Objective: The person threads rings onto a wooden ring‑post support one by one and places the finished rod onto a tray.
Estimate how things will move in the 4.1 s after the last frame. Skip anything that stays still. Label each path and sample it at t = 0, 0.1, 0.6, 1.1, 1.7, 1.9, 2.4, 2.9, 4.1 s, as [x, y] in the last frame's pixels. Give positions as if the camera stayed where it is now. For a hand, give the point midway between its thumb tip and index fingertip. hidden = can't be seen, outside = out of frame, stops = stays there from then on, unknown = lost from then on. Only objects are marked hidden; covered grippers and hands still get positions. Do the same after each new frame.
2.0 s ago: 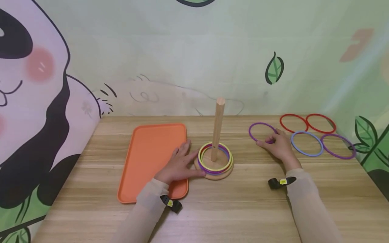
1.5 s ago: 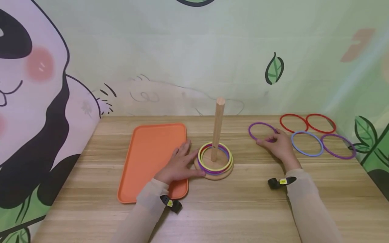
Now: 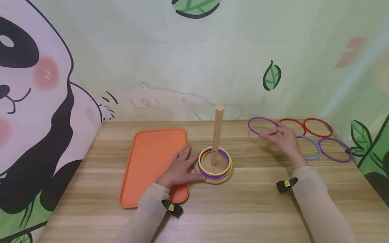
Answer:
purple plastic ring: [263, 127] [263, 126] [263, 122] [266, 120] [267, 116] [267, 116] [269, 113] [269, 114] [267, 106]
right hand: [257, 134] [257, 134] [257, 131] [260, 129] [261, 127] [261, 126] [263, 124] [263, 125] [262, 119]

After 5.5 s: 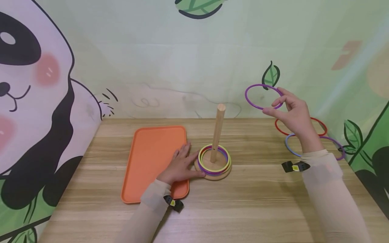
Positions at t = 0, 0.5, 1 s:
purple plastic ring: [264, 97] [263, 93] [260, 89]

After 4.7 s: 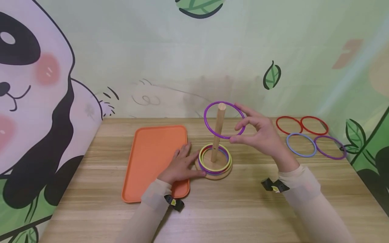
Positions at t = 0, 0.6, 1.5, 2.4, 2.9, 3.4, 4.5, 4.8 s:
purple plastic ring: [224, 120] [224, 127] [222, 136] [219, 145] [217, 148] [215, 154] [215, 158] [215, 158]
right hand: [229, 135] [228, 141] [225, 147] [221, 154] [219, 156] [216, 161] stops

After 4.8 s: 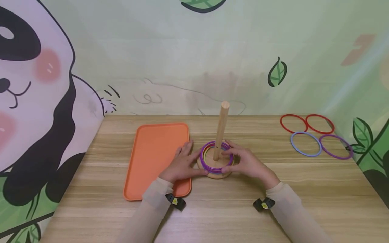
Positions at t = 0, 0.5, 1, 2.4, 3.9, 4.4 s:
right hand: [217, 159] [238, 146] [291, 142] [296, 153] [291, 153] [295, 149]

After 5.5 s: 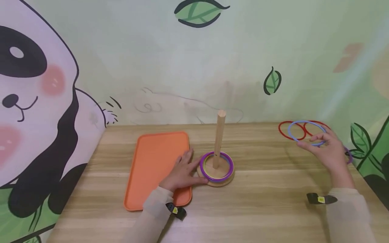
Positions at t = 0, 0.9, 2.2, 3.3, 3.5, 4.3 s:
light blue plastic ring: [307, 134] [302, 136] [301, 135] [300, 134] stops

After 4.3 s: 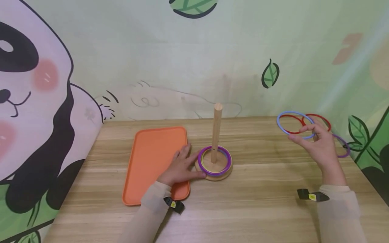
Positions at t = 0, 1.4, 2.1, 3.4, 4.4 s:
light blue plastic ring: [297, 126] [296, 119] [293, 109] [291, 95] [280, 92]
right hand: [285, 134] [285, 129] [282, 120] [282, 108] [272, 107]

